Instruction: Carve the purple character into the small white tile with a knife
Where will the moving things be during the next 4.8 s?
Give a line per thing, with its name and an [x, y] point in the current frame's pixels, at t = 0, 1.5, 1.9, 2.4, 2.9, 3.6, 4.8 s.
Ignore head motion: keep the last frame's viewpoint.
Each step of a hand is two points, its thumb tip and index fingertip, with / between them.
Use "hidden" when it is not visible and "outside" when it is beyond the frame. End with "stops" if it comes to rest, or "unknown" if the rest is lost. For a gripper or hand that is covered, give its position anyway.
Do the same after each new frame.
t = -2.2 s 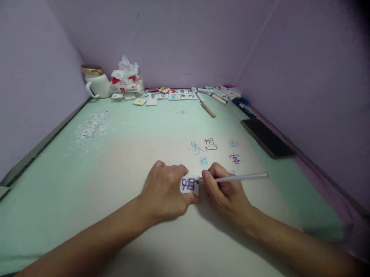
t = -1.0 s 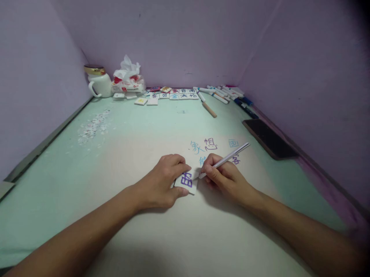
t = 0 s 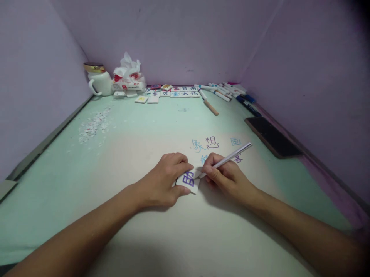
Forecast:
left hand: [192, 189]/[196, 175] [190, 189]/[196, 174] [189, 189]/[196, 174] [188, 188]/[194, 173] [192, 191]/[191, 172] [193, 191]/[192, 173] [197, 193]/[192, 169]

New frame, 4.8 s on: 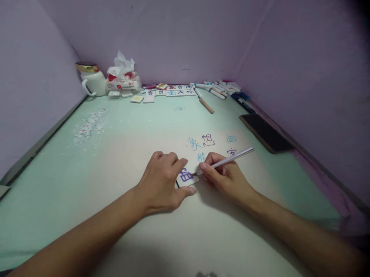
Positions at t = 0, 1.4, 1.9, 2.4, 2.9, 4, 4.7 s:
small white tile with purple character: [186, 175] [185, 178] [187, 178] [187, 179] [189, 180] stops
silver craft knife: [223, 162] [227, 169] stops
left hand: [194, 190]/[189, 167] [187, 189]/[190, 170] [193, 191]/[186, 173] [188, 193]/[190, 171] [194, 198]/[194, 173] [189, 188]/[189, 175] [188, 188]/[188, 177]

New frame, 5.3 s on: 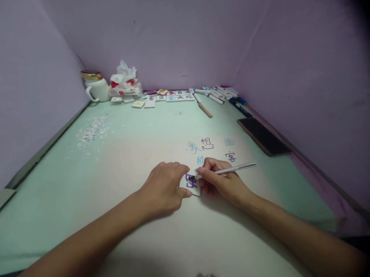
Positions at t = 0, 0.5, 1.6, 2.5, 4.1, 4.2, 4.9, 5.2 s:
small white tile with purple character: [191, 183] [191, 182] [203, 189] [191, 176] [191, 160] [192, 160] [212, 137] [232, 127]
silver craft knife: [223, 171] [234, 161] [233, 157] [230, 158] [206, 169] [207, 168] [230, 151] [250, 145]
left hand: [189, 190]/[189, 178] [185, 188]/[191, 174] [184, 195]/[208, 181] [182, 190]/[198, 172] outside outside [160, 204]/[170, 178] [118, 166]/[112, 149]
right hand: [196, 168]/[208, 178] [211, 152]/[217, 164] [214, 145]/[215, 159] [207, 149]/[211, 160] [192, 170]/[188, 154] [192, 170]/[188, 154] [210, 148]/[214, 130] [227, 135]/[242, 120]

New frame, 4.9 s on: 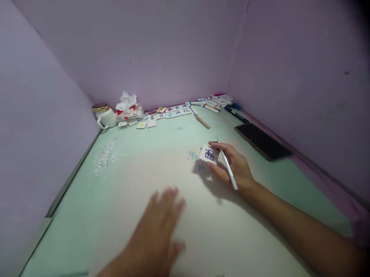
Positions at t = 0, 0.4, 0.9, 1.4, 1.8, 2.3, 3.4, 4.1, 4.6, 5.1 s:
small white tile with purple character: [209, 154] [226, 142] [227, 154] [209, 155] [202, 157] [183, 165] [192, 161] [197, 177] [195, 179] [195, 175]
silver craft knife: [227, 165] [245, 158] [252, 174] [231, 168] [224, 166] [220, 157] [211, 166] [217, 175] [221, 174] [222, 153]
left hand: [171, 221]/[176, 196] [131, 188]/[125, 172] [221, 178]/[223, 160] [146, 157]/[142, 143] [122, 157]/[122, 149] [172, 165]/[174, 153] [190, 165]/[188, 151] [200, 187]/[193, 163] [192, 193]/[187, 179] [192, 183]/[193, 168]
right hand: [209, 163]/[210, 147] [223, 150]/[234, 135] [224, 164]/[236, 147] [211, 164]/[212, 149] [204, 162]/[206, 153] [200, 156]/[200, 147] [202, 159]/[195, 155] [210, 173]/[199, 169] [207, 174]/[201, 168] [210, 143]/[198, 155]

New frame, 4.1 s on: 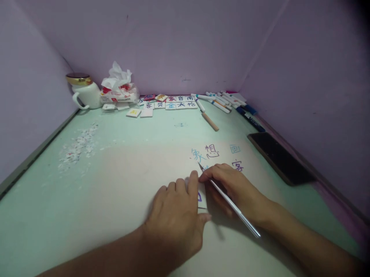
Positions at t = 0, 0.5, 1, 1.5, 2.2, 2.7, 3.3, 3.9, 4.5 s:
small white tile with purple character: [199, 197] [195, 198] [197, 192] [196, 189] stops
silver craft knife: [228, 201] [234, 200] [244, 173] [237, 162] [232, 161] [233, 160] [230, 160] [232, 160] [228, 165]
left hand: [201, 212]/[195, 176] [189, 219]/[185, 197] [190, 203]/[194, 183] [185, 195]/[197, 177] [197, 199]/[195, 180] [188, 198]/[197, 174] [192, 195]/[197, 179] stops
right hand: [217, 194]/[204, 187] [212, 193]/[207, 186] [228, 156]/[205, 168] [216, 164]/[212, 172] [215, 165]/[211, 172] [216, 165]/[210, 171] [213, 168]/[210, 171] [215, 169]/[213, 172] [212, 174]/[210, 177]

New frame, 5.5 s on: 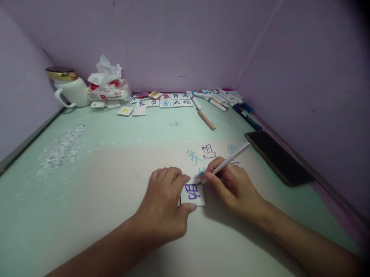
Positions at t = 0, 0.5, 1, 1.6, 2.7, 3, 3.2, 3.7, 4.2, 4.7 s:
silver craft knife: [223, 164] [228, 169] [238, 185] [239, 190] [233, 178] [233, 179] [231, 172] [234, 178] [229, 176] [225, 172]
left hand: [188, 201]/[192, 183] [189, 201]/[189, 185] [194, 204]/[189, 187] stops
right hand: [207, 174]/[209, 182] [207, 173]/[212, 180] [208, 180]/[217, 192] [211, 186]/[221, 196] [210, 178]/[208, 187] [207, 179]/[208, 188] [211, 173]/[211, 186] [209, 178]/[209, 188] [206, 176]/[209, 189] [204, 172]/[209, 186]

